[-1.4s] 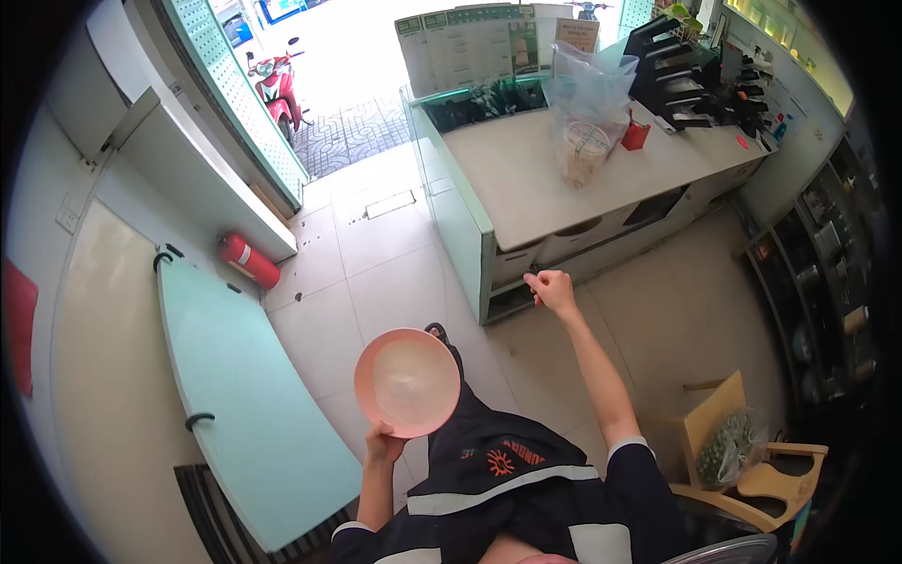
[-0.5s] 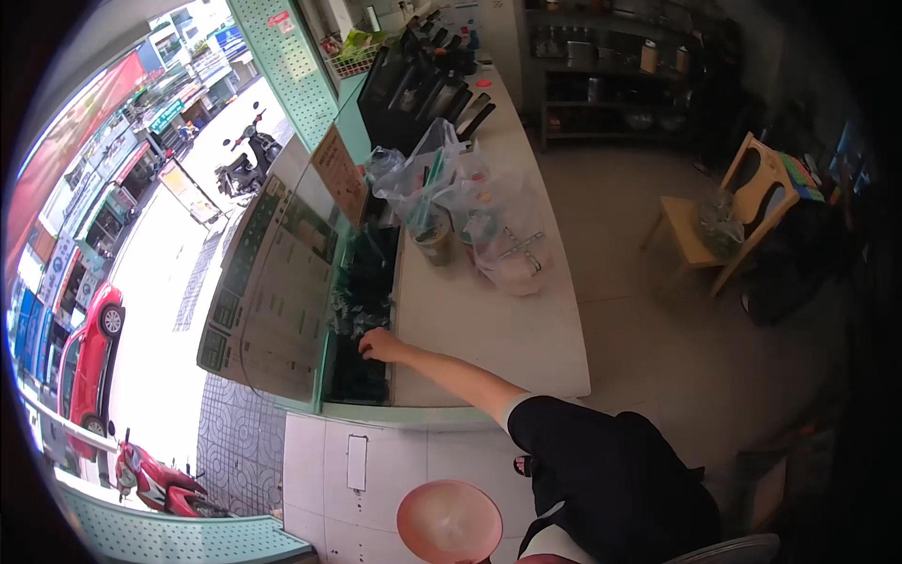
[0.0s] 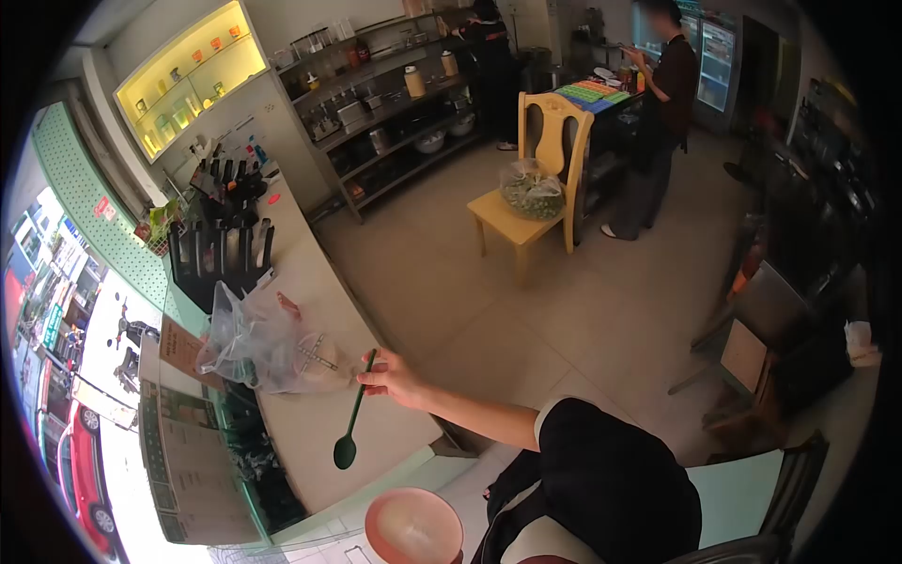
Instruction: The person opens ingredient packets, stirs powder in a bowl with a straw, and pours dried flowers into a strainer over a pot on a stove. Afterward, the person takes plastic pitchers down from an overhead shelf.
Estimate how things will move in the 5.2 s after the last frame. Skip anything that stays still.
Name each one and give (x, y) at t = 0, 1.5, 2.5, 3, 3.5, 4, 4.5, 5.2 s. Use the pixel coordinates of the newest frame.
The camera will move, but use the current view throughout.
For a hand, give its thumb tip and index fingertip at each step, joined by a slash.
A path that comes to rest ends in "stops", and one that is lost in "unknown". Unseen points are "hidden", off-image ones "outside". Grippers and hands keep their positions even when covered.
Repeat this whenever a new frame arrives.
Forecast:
pink bowl of white powder: (414, 527) (590, 361) (587, 362) (585, 364) (586, 358) (581, 356) (579, 349) (575, 342)
long green plastic spoon: (355, 412) (644, 347) (606, 312) (631, 318) (626, 327) (627, 346) (622, 330) (636, 316)
left hand: (427, 533)/(419, 507) (585, 400)/(567, 379) (580, 398)/(560, 379) (578, 402)/(560, 382) (585, 399)/(549, 372) (576, 395)/(556, 376) (582, 387)/(546, 367) (579, 381)/(554, 363)
right hand: (363, 368)/(364, 367) (656, 367)/(665, 357) (616, 295)/(616, 295) (651, 304)/(653, 298) (631, 317)/(624, 323) (638, 343)/(637, 343) (629, 322)/(621, 329) (645, 314)/(642, 314)

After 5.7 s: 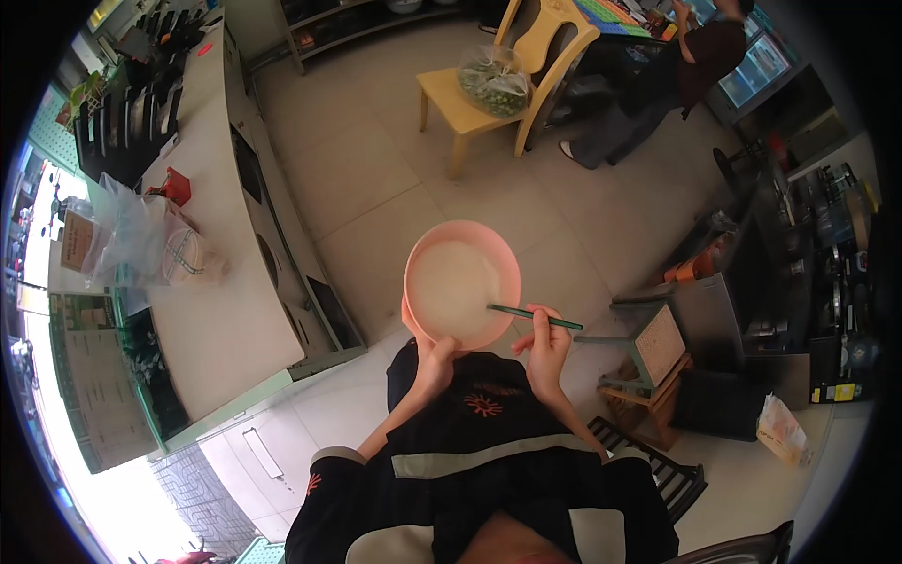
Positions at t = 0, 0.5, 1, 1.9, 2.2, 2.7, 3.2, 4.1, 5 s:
pink bowl of white powder: (462, 285) (464, 265) (473, 232) (534, 146) (528, 139) (513, 137) (521, 163) (519, 161) (502, 141)
long green plastic spoon: (528, 314) (493, 295) (522, 261) (585, 154) (564, 160) (582, 116) (512, 104) (504, 102) (529, 119)
left hand: (455, 343)/(420, 298) (441, 315)/(436, 277) (454, 276)/(428, 235) (533, 177)/(495, 152) (531, 170)/(495, 147) (499, 158)/(487, 151) (483, 164)/(491, 171) (478, 159)/(489, 165) (475, 152)/(471, 148)
right hand: (541, 312)/(527, 309) (511, 304)/(506, 297) (534, 260)/(521, 261) (588, 148)/(581, 155) (573, 154)/(561, 156) (597, 118)/(589, 119) (510, 106)/(506, 109) (503, 98)/(504, 106) (534, 115)/(527, 120)

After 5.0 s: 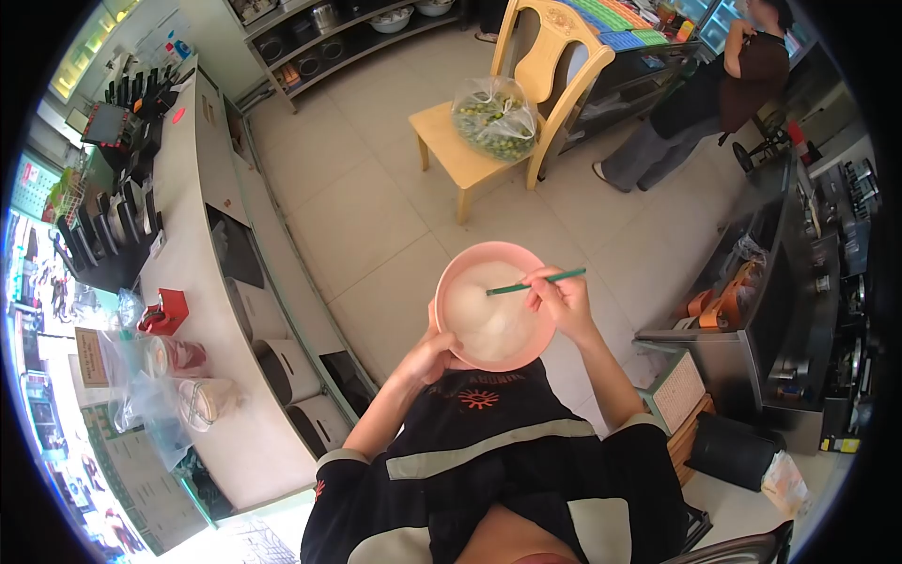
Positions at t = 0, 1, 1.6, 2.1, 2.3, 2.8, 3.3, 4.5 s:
pink bowl of white powder: (496, 306) (485, 296) (472, 293) (476, 294) (476, 295) (477, 294) (481, 294) (484, 293)
long green plastic spoon: (530, 285) (531, 297) (541, 311) (529, 300) (538, 329) (514, 354) (505, 357) (550, 329)
left hand: (461, 342)/(461, 306) (467, 345)/(438, 297) (460, 345)/(428, 296) (459, 345)/(440, 303) (458, 347)/(444, 305) (457, 348)/(435, 303) (459, 348)/(444, 303) (466, 344)/(457, 303)
right hand: (536, 280)/(527, 285) (547, 288)/(535, 285) (547, 302)/(538, 304) (544, 302)/(539, 295) (547, 348)/(543, 337) (521, 366)/(517, 361) (511, 373)/(508, 365) (549, 329)/(548, 326)

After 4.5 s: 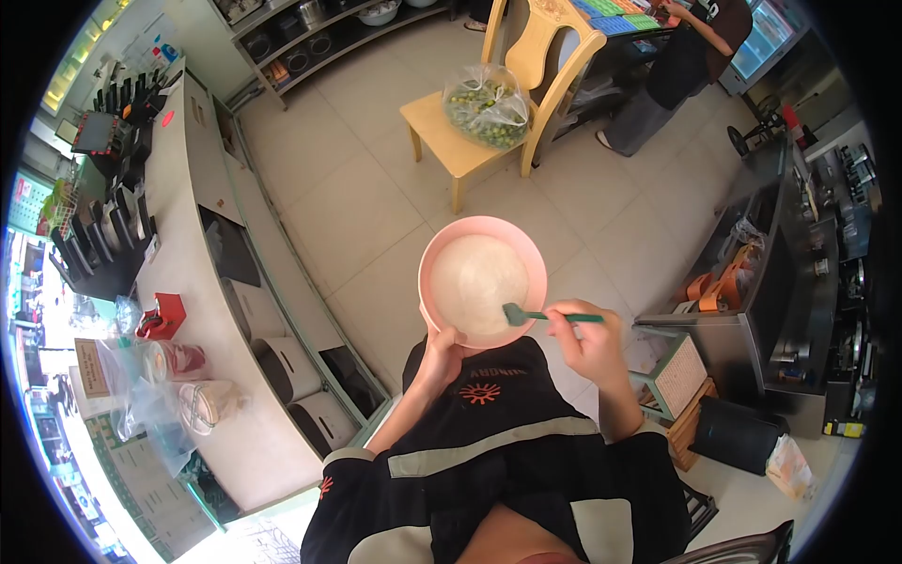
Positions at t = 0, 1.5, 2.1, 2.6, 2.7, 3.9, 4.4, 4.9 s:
pink bowl of white powder: (482, 282) (489, 287) (548, 270) (640, 254) (648, 242) (748, 141) (760, 117) (762, 98)
long green plastic spoon: (551, 316) (554, 275) (575, 304) (699, 249) (687, 238) (765, 133) (774, 102) (774, 107)
left hand: (465, 335)/(454, 293) (469, 337)/(450, 296) (522, 308)/(525, 286) (615, 266)/(614, 259) (628, 252)/(622, 241) (741, 125)/(737, 134) (753, 105)/(751, 113) (758, 91)/(753, 92)
right hand: (550, 316)/(549, 314) (573, 266)/(560, 266) (582, 316)/(581, 306) (700, 265)/(704, 258) (688, 253)/(690, 246) (766, 131)/(763, 133) (775, 103)/(774, 103) (776, 107)/(773, 107)

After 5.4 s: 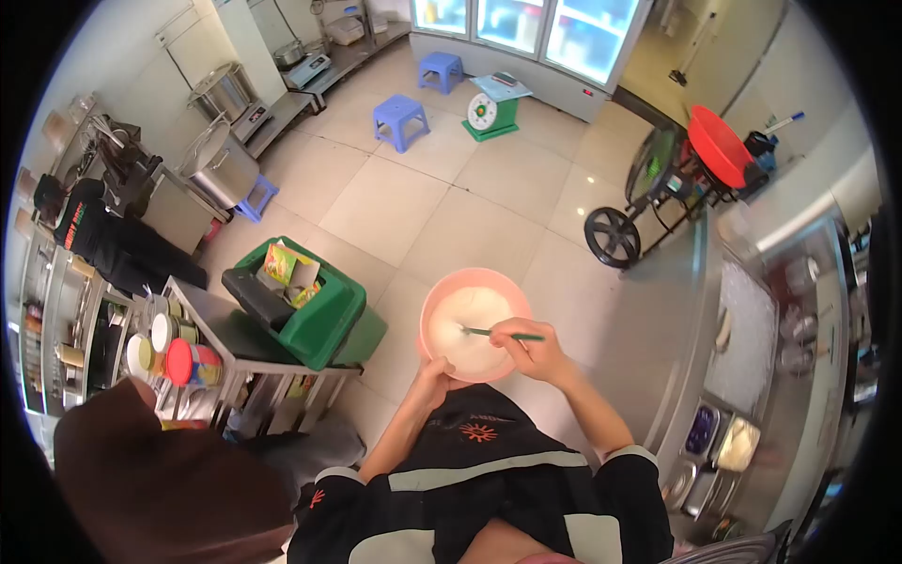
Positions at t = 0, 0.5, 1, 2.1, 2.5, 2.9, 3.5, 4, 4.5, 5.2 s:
pink bowl of white powder: (475, 324) (466, 102) (413, 34) (313, 17) (308, 2) outside outside outside outside outside
long green plastic spoon: (496, 333) (520, 134) (435, 67) (334, 37) (319, 7) (345, 7) outside outside outside outside
left hand: (450, 367)/(445, 331) (451, 145)/(443, 138) (416, 61)/(408, 68) (316, 31)/(313, 38) (307, 14)/(308, 22) (315, 8)/(312, 13) outside outside outside outside
right hand: (500, 337)/(499, 336) (512, 97)/(511, 105) (432, 37)/(429, 43) (327, 17)/(325, 22) outside outside outside outside outside outside

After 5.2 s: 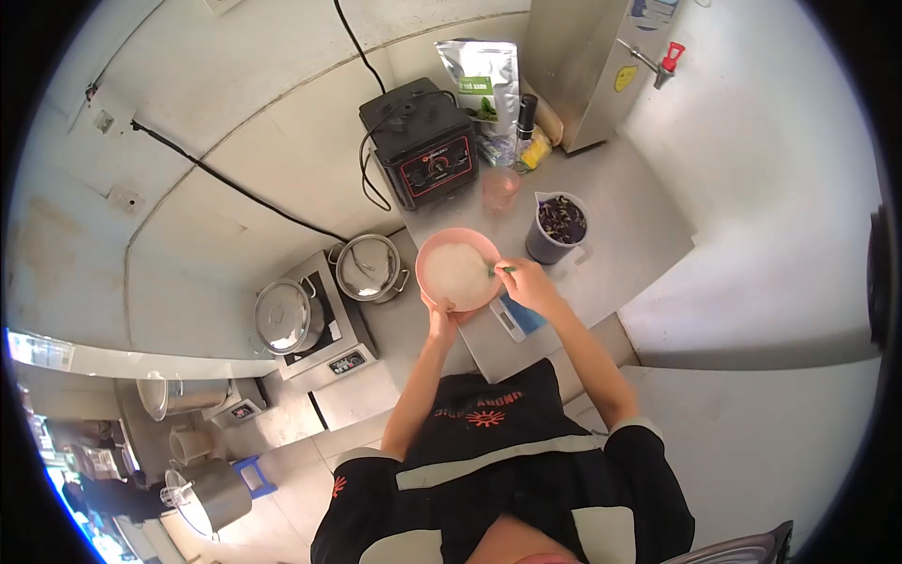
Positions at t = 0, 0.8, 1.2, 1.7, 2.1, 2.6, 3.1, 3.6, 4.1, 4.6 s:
pink bowl of white powder: (458, 269) (456, 261) (455, 263) (458, 260) (459, 261) (468, 255) (471, 253) (473, 245) stops
long green plastic spoon: (505, 269) (492, 282) (501, 254) (482, 283) (478, 225) (454, 273) (496, 281) (503, 266) (503, 266) hidden
clear plastic pitcher of dried purple flowers: (557, 228) (557, 228) (557, 228) (557, 228) (557, 228) (557, 228) (557, 228) (557, 228) (573, 223) (434, 306)
left hand: (454, 301)/(444, 280) (427, 297)/(412, 286) (431, 291)/(423, 274) (434, 286)/(426, 269) (433, 284)/(424, 266) (430, 272)/(432, 249) (438, 271)/(434, 254) (424, 329)/(417, 320) (423, 474)/(419, 475) (372, 521)/(373, 519)
right hand: (500, 271)/(499, 270) (493, 294)/(492, 287) (503, 247)/(501, 251) (487, 296)/(482, 290) (473, 219)/(470, 221) (459, 285)/(452, 285) (501, 284)/(490, 277) (590, 244)/(582, 246) (612, 238)/(610, 246) (483, 316)/(490, 338)

